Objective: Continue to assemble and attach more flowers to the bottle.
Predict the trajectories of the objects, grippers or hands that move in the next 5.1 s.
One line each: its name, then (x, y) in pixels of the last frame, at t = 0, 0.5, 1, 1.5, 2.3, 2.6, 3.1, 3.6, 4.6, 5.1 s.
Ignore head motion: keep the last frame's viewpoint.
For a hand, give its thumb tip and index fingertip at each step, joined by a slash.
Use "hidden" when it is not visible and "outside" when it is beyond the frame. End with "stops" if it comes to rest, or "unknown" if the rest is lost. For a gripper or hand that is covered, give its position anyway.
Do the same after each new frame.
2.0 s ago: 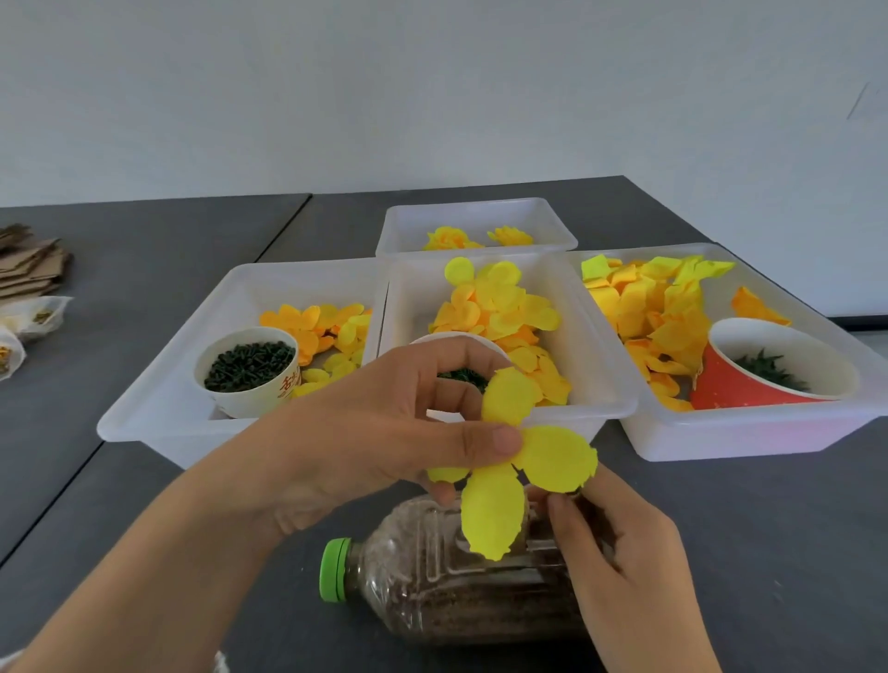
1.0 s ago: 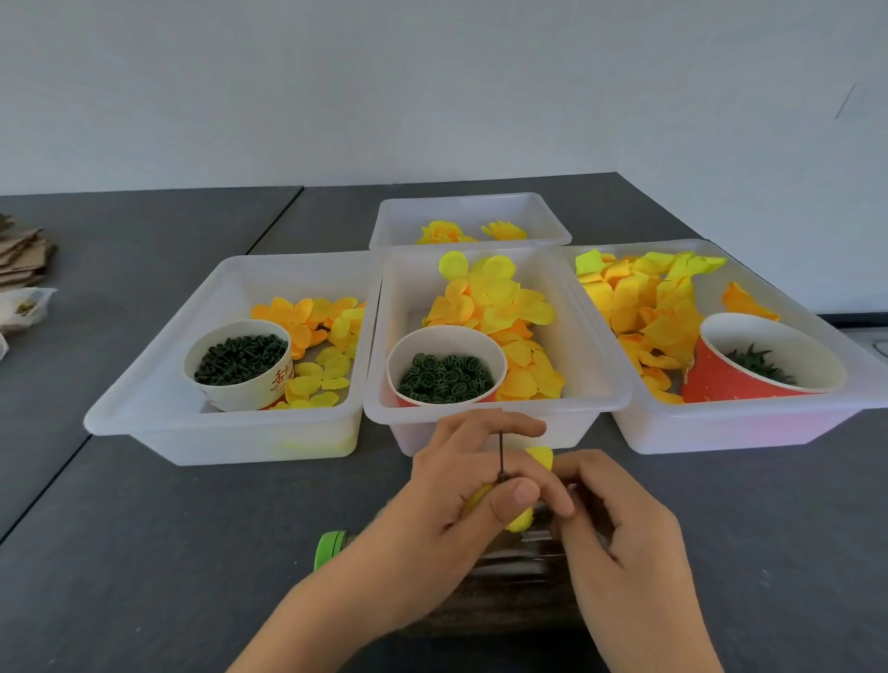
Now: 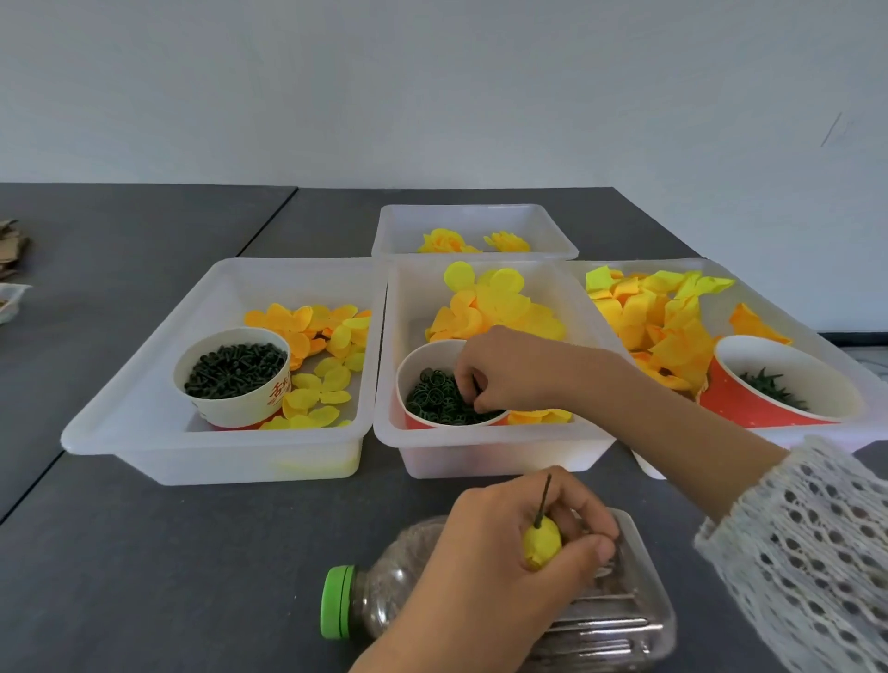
small yellow fabric petal piece: (541, 543) (538, 538) (537, 537) (536, 540) (536, 542) (537, 543) (537, 543) (540, 550) (541, 548) (533, 564)
green plastic spacer ring: hidden hidden (541, 384) (551, 468) (537, 479) (545, 481) (531, 520) (532, 532) stops
yellow rounded four-petal piece: hidden hidden hidden hidden hidden hidden hidden hidden (520, 315) (542, 303)
left hand: (615, 542)/(615, 536) (616, 539)/(612, 530) (613, 541)/(609, 531) (612, 541)/(591, 531) (614, 541)/(606, 527) (614, 541)/(611, 535) (615, 543)/(613, 535) (607, 552)/(594, 474) (597, 561)/(598, 494) outside/(570, 403)
right hand: (478, 400)/(468, 401) (450, 398)/(466, 402) (516, 361)/(558, 398) (521, 435)/(530, 493) (484, 430)/(521, 478) (491, 438)/(520, 481) (517, 383)/(511, 441) (515, 531)/(528, 530) (543, 339)/(532, 307) (565, 283)/(578, 297)

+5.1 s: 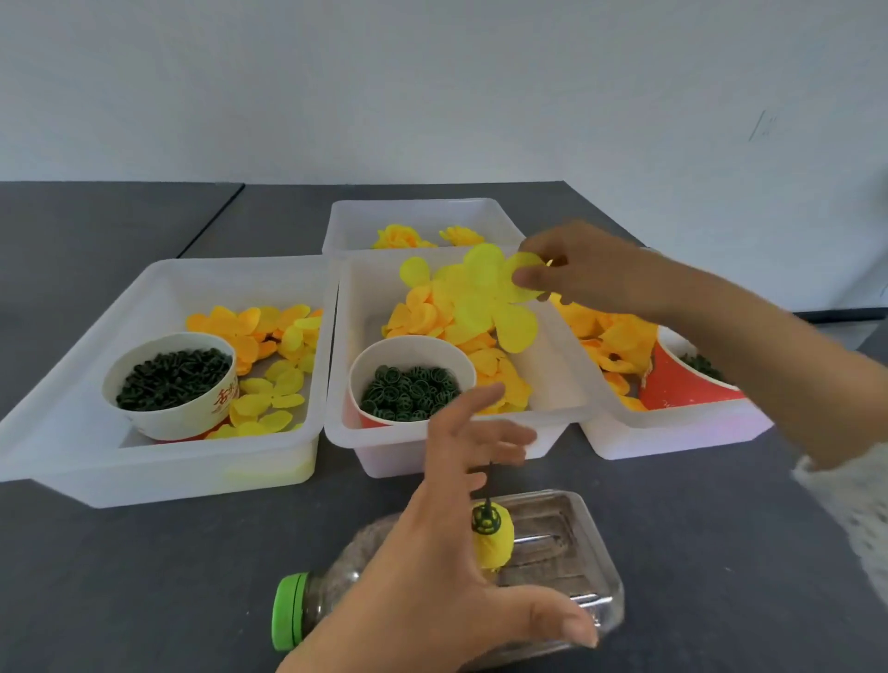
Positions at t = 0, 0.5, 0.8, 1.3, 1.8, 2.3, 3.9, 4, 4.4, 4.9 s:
yellow rounded four-petal piece: (494, 294) (491, 444) (496, 463) (492, 491) (490, 521) (483, 539) stops
yellow rounded four-petal piece: hidden hidden hidden hidden hidden hidden (497, 442) (500, 446) (520, 453) (530, 465)
left hand: (616, 646)/(518, 391) (443, 419)/(414, 497) (430, 433)/(411, 526) (461, 472)/(427, 544) (419, 494)/(418, 544) (377, 452)/(400, 474) (427, 435)/(422, 344) (430, 433)/(428, 339) (464, 434)/(450, 338) (464, 453)/(452, 351)
right hand: (515, 274)/(528, 287) (536, 400)/(501, 443) (526, 434)/(521, 475) (527, 453)/(517, 492) (527, 431)/(538, 463) (480, 403)/(479, 379) (599, 346)/(568, 334) (601, 373)/(567, 418) (607, 454)/(550, 479) (611, 471)/(554, 491)

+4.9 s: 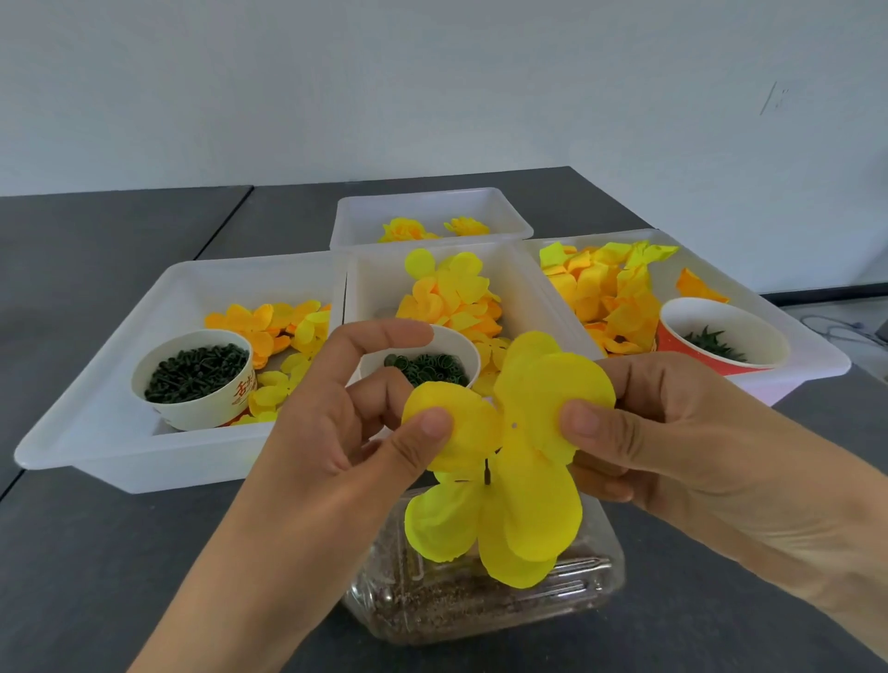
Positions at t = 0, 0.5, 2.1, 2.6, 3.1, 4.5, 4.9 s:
yellow rounded four-petal piece: (515, 430) (582, 450) (538, 378) (478, 424) (496, 427) (489, 492) (488, 495)
left hand: (455, 421)/(444, 331) (620, 428)/(574, 389) unknown
right hand: (583, 428)/(539, 454) (584, 361)/(596, 428) (537, 316)/(511, 344) (522, 412)/(516, 423) (591, 455)/(588, 395) (546, 488)/(568, 486) (740, 292)/(744, 301)

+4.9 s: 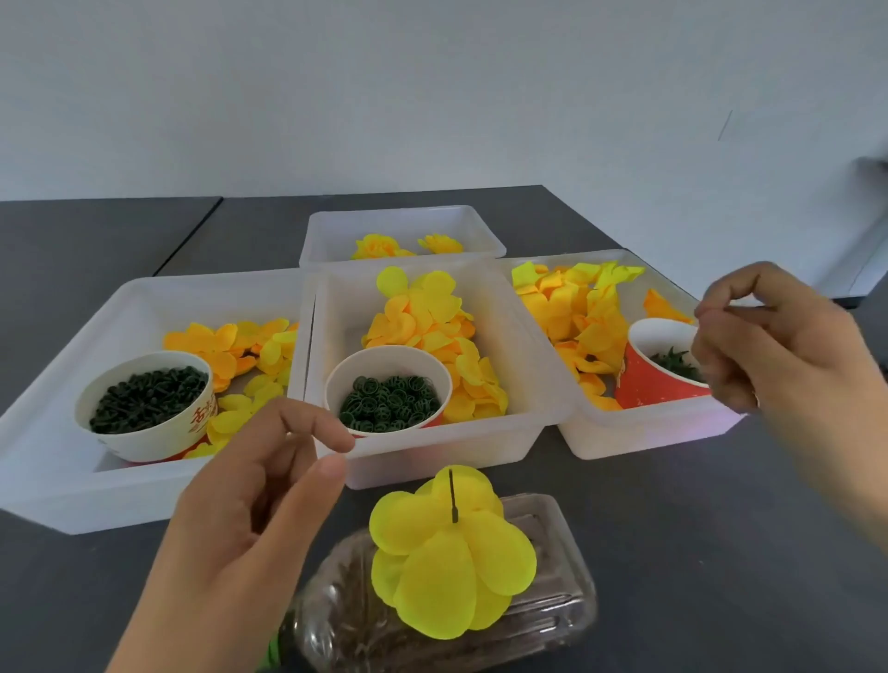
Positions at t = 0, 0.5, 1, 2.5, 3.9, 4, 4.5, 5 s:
yellow pointed four-petal piece: hidden hidden hidden (512, 374) (450, 464) (452, 463) (470, 475) (467, 511)
left hand: (334, 472)/(349, 428) (361, 477)/(377, 446) (337, 475)/(356, 446) (468, 395)/(449, 486) (372, 484)/(379, 573) (396, 485)/(375, 580) (399, 487)/(370, 563) (420, 527)/(384, 579)
right hand: (703, 320)/(706, 330) (597, 345)/(594, 350) (568, 355)/(596, 333) (504, 322)/(479, 315) (499, 402)/(517, 379) (484, 412)/(514, 383) (502, 431)/(513, 409) (487, 480)/(501, 458)

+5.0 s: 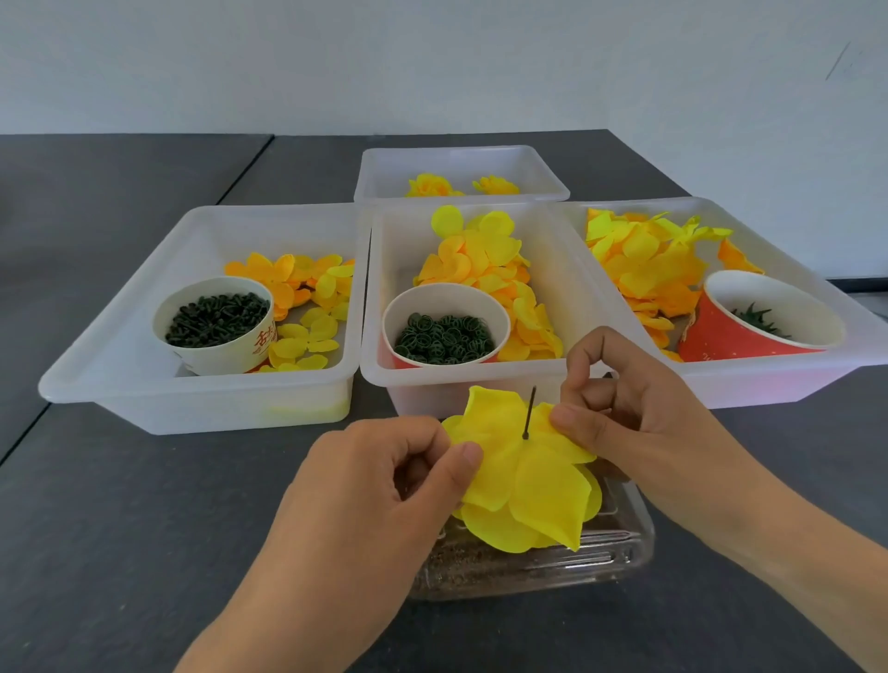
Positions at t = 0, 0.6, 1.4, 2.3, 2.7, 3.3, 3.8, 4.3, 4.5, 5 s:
yellow pointed four-petal piece: (524, 445) (529, 446) (536, 474) stops
yellow pointed four-petal piece: hidden (625, 207) (602, 213) (581, 283) (514, 305) (528, 345) (535, 376) (534, 376) (532, 383) (529, 391)
left hand: (490, 447)/(447, 495) (445, 426)/(455, 492) (417, 321)/(398, 387) (518, 257)/(471, 369) (451, 290)/(406, 366) (465, 330)/(437, 400) (480, 340)/(439, 395) (498, 326)/(468, 419) (487, 342)/(439, 414) (478, 351)/(435, 416)
right hand: (555, 413)/(568, 394) (596, 379)/(580, 397) (602, 218)/(599, 207) (539, 237)/(502, 274) (552, 315)/(561, 309) (600, 321)/(607, 349) (595, 395)/(648, 461) (602, 375)/(662, 462) (584, 388)/(661, 469) (572, 383)/(652, 469)

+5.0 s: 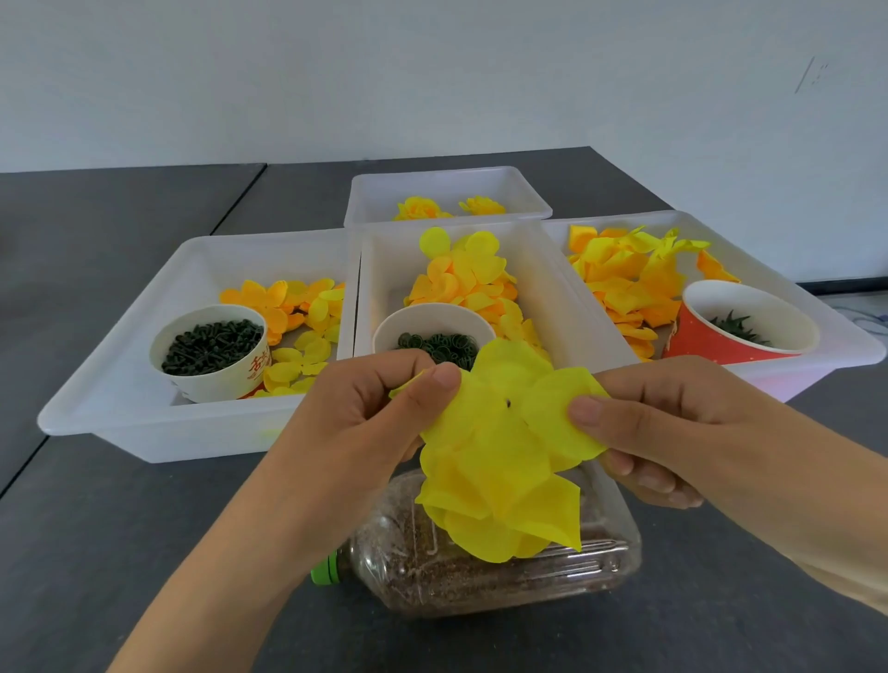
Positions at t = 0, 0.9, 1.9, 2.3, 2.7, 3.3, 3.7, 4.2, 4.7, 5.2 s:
yellow pointed four-petal piece: (508, 407) (507, 452) (504, 471) (495, 485) stops
yellow pointed four-petal piece: hidden hidden hidden hidden hidden (622, 209) (540, 380) (509, 387) (508, 418) (516, 433)
left hand: (455, 372)/(420, 434) (440, 371)/(407, 464) (454, 439)/(427, 498) (359, 353)/(373, 422) (391, 342)/(388, 404) (374, 324)/(408, 370) (468, 333)/(454, 440) (415, 339)/(429, 458) (449, 374)/(397, 478) (458, 405)/(435, 476)
right hand: (542, 399)/(619, 477) (565, 402)/(584, 510) (563, 475)/(564, 525) (671, 280)/(674, 314) (604, 323)/(609, 298) (616, 203)/(624, 218) (572, 348)/(588, 396) (539, 360)/(584, 421) (560, 363)/(625, 449) (560, 396)/(648, 472)

